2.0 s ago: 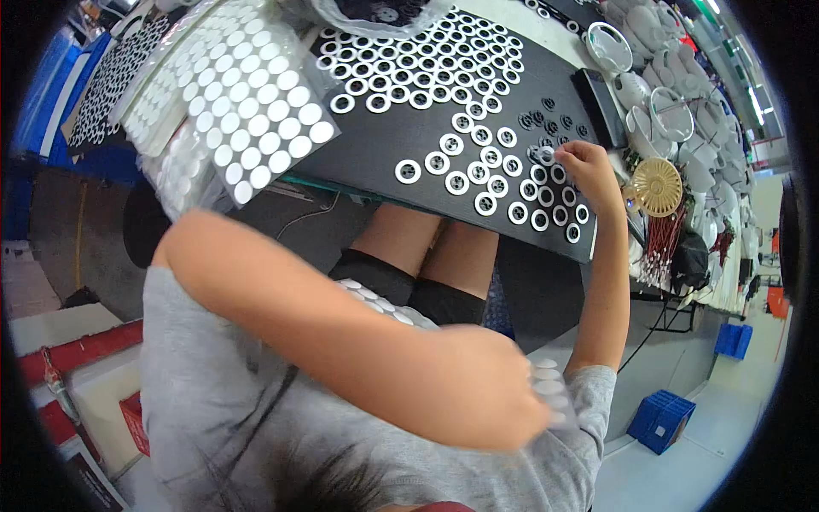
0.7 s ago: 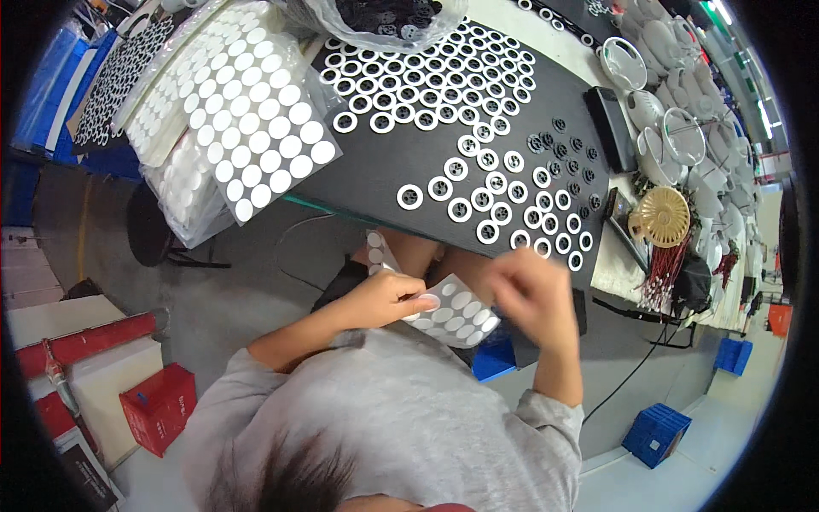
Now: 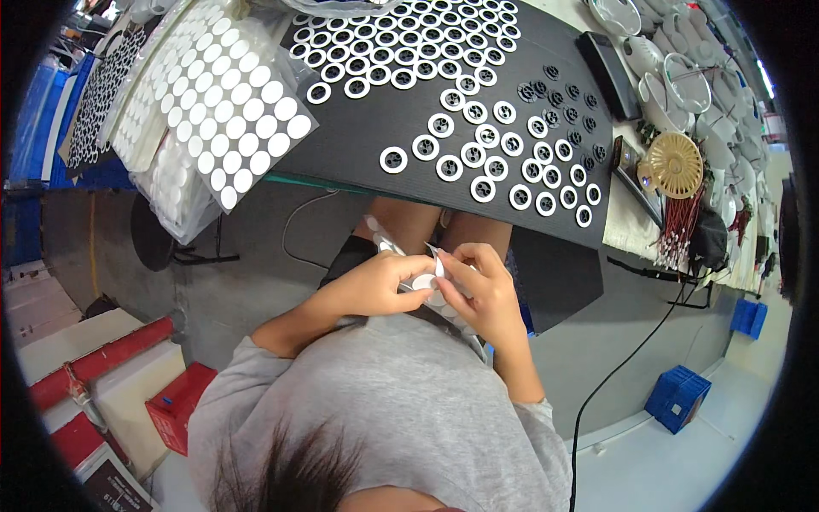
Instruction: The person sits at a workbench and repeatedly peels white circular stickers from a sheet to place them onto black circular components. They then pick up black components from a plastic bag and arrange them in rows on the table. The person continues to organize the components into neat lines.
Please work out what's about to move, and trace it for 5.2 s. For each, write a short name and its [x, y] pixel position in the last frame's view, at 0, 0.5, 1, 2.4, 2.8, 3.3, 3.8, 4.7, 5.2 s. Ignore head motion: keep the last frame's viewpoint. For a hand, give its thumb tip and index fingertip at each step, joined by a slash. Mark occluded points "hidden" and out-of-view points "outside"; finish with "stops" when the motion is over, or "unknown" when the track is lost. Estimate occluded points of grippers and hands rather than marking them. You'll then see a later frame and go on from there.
clear sheet of white round stickers: [429, 279] [436, 286] [437, 286] [442, 278] [440, 266] [443, 272] [440, 284] stops
white ring sticker: hidden hidden [448, 270] [588, 162] stops
white ring sticker: hidden hidden hidden hidden hidden hidden [450, 271] [578, 134] [580, 135]
left hand: [434, 291]/[437, 280] [434, 283]/[440, 280] [437, 284]/[446, 276] [435, 281]/[441, 273] [435, 272]/[428, 269] [430, 276]/[433, 270] [431, 289]/[431, 283] stops
right hand: [443, 283]/[448, 258] [443, 279]/[447, 270] [453, 272]/[452, 265] [596, 165]/[598, 167] [452, 282]/[458, 264] [458, 280]/[466, 265] [470, 274]/[468, 271] [590, 132]/[592, 134] [589, 130]/[593, 134]

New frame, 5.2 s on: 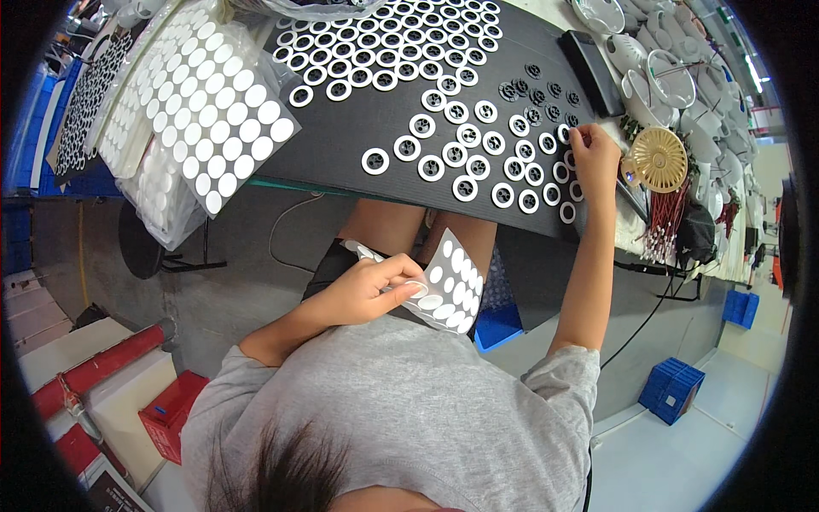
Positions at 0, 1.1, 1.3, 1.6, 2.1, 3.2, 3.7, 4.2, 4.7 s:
clear sheet of white round stickers: [431, 287] [433, 271] [433, 244] [421, 250] [412, 263] [431, 268] stops
white ring sticker: hidden hidden hidden hidden [416, 268] [524, 149] [530, 116] [521, 114] [522, 113]
left hand: [415, 291]/[417, 283] [409, 266]/[400, 270] [412, 258]/[402, 268] [410, 252]/[411, 262] [405, 276]/[410, 273] [391, 270]/[404, 253] [398, 273]/[411, 255] [390, 273]/[401, 258] [393, 273]/[405, 260]
right hand: [573, 128]/[577, 132] [470, 253]/[475, 234] [419, 287]/[426, 267] [418, 282]/[428, 260] [419, 284]/[426, 267] [532, 144]/[532, 142] [542, 113]/[542, 119] [534, 107]/[541, 107] [520, 110]/[527, 109]

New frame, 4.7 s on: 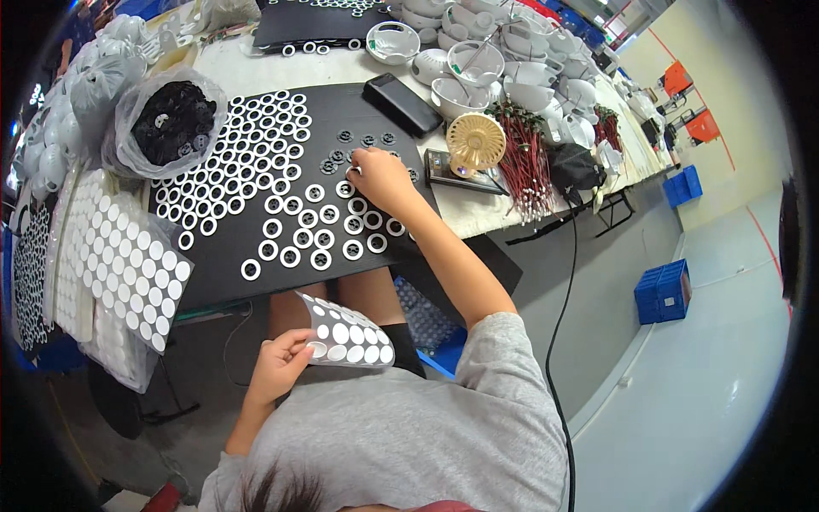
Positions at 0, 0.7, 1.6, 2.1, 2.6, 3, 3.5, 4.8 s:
clear sheet of white round stickers: [343, 334] [317, 321] [313, 340] [307, 349] [338, 359] [330, 349] [335, 344] [338, 347]
white ring sticker: hidden hidden hidden hidden [306, 339] [352, 190] [360, 152] [359, 151]
left hand: [310, 348]/[315, 335] [298, 343]/[297, 342] [297, 344]/[289, 320] [304, 355]/[297, 321] [312, 358]/[307, 326] [309, 352]/[305, 323] [314, 351]/[311, 322] [320, 351]/[320, 327]
right hand: [351, 172]/[358, 167] [324, 351]/[312, 327] [313, 352]/[310, 338] [315, 355]/[315, 346] [321, 339]/[320, 333] [358, 186]/[362, 187] [368, 145]/[371, 139] [361, 150]/[361, 146]

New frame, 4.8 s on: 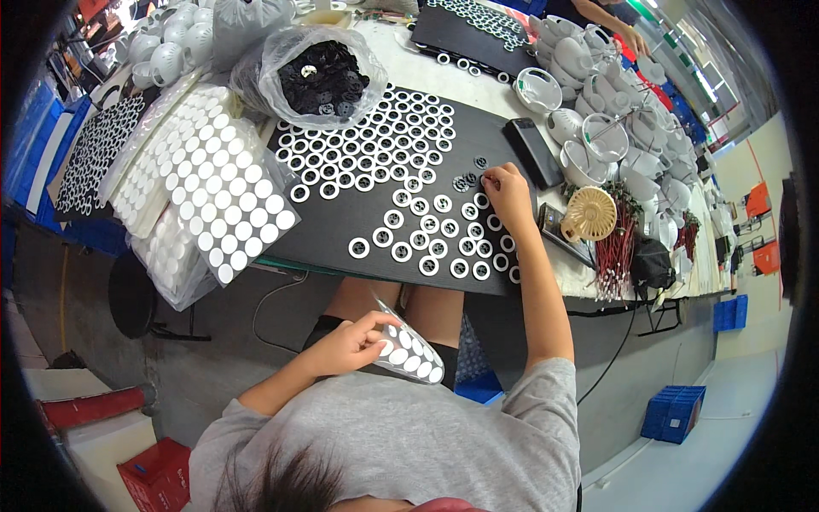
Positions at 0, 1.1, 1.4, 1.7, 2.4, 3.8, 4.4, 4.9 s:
clear sheet of white round stickers: [404, 347] [399, 332] [384, 329] [403, 346] [390, 344] [400, 341] [387, 329] [381, 308]
white ring sticker: hidden hidden hidden [387, 328] [477, 176] [472, 177] stops
left hand: [386, 345]/[396, 323] [371, 326]/[375, 300] [374, 329]/[379, 307] [375, 338]/[377, 326] [366, 333]/[366, 322] [376, 338]/[376, 327] [365, 312]/[363, 297] [371, 332]/[376, 281]
right hand: [486, 180]/[487, 176] [409, 314]/[412, 300] [395, 329]/[401, 319] [401, 329]/[401, 325] [484, 170]/[486, 171] [476, 186]/[476, 178] [396, 306]/[391, 292] [384, 322]/[382, 312]

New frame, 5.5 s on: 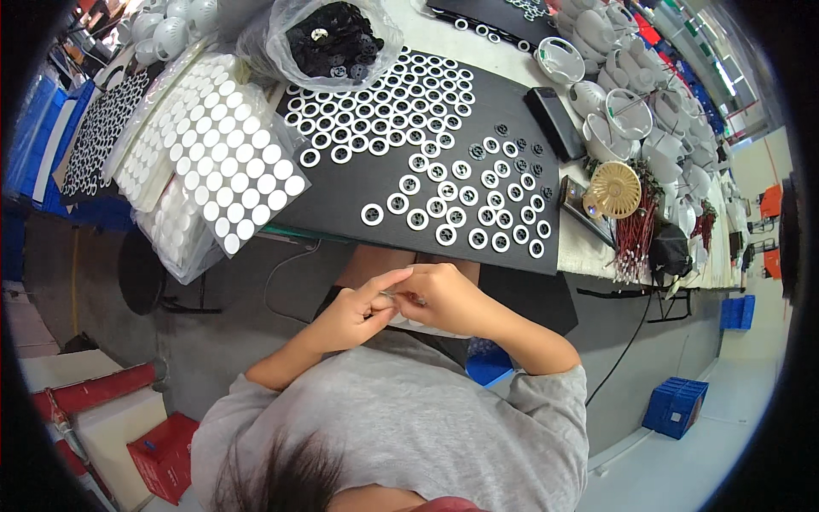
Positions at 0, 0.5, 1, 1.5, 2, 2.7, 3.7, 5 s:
clear sheet of white round stickers: [409, 317] [420, 299] [417, 297] [415, 293] [402, 307] [423, 290] [421, 313] [382, 297]
white ring sticker: [390, 297] [479, 153] stops
white ring sticker: hidden hidden hidden hidden [406, 293] [469, 244] [522, 163] [520, 164]
left hand: [391, 313]/[401, 265] [388, 306]/[395, 261] [391, 308]/[397, 265] [381, 302]/[387, 261] [382, 305]/[394, 275] [391, 310]/[401, 291] [391, 310]/[401, 289] [377, 308]/[392, 293]
right hand: [401, 302]/[399, 293] [491, 155]/[493, 155] [487, 148]/[491, 150] [444, 231]/[442, 224] [412, 302]/[417, 294] [483, 240]/[482, 239] [532, 161]/[536, 161] [427, 311]/[421, 309]

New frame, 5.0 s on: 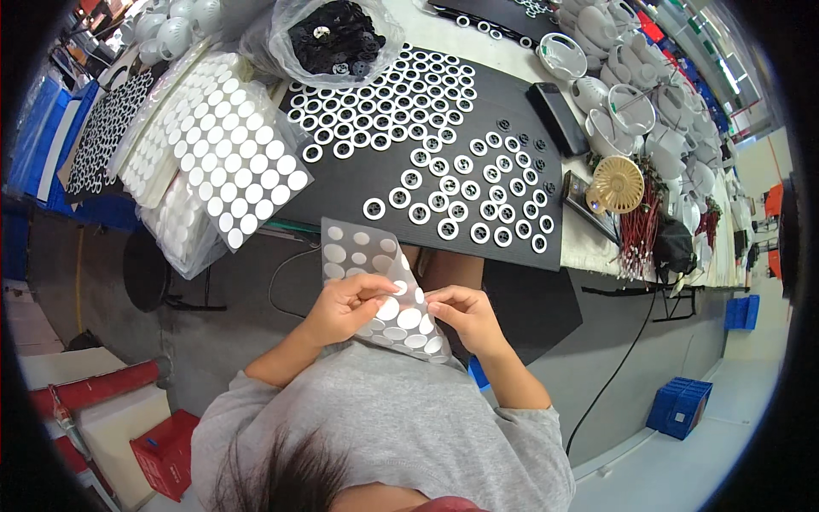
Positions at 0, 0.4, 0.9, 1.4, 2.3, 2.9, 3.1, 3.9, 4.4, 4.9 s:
clear sheet of white round stickers: [384, 292] [379, 293] [398, 308] [413, 310] [413, 312] [413, 311] [412, 310] [416, 308] [410, 289] [401, 291]
white ring sticker: hidden hidden [422, 303] [444, 307] [551, 186] stops
left hand: [379, 302]/[394, 287] [379, 307]/[394, 293] [379, 303]/[392, 288] [381, 305]/[394, 292] [383, 301]/[395, 287] [384, 302]/[396, 287] [384, 301]/[396, 286] [384, 296]/[395, 277] [366, 298]/[374, 277] [376, 302]/[388, 268]
right hand: [429, 306]/[423, 304] [430, 308]/[424, 308] [431, 313]/[434, 306] [451, 303]/[455, 301] [560, 185]/[561, 187] [549, 188]/[554, 185] [549, 192]/[553, 185] [550, 200]/[551, 191] [452, 311]/[453, 277] [431, 323]/[441, 296]

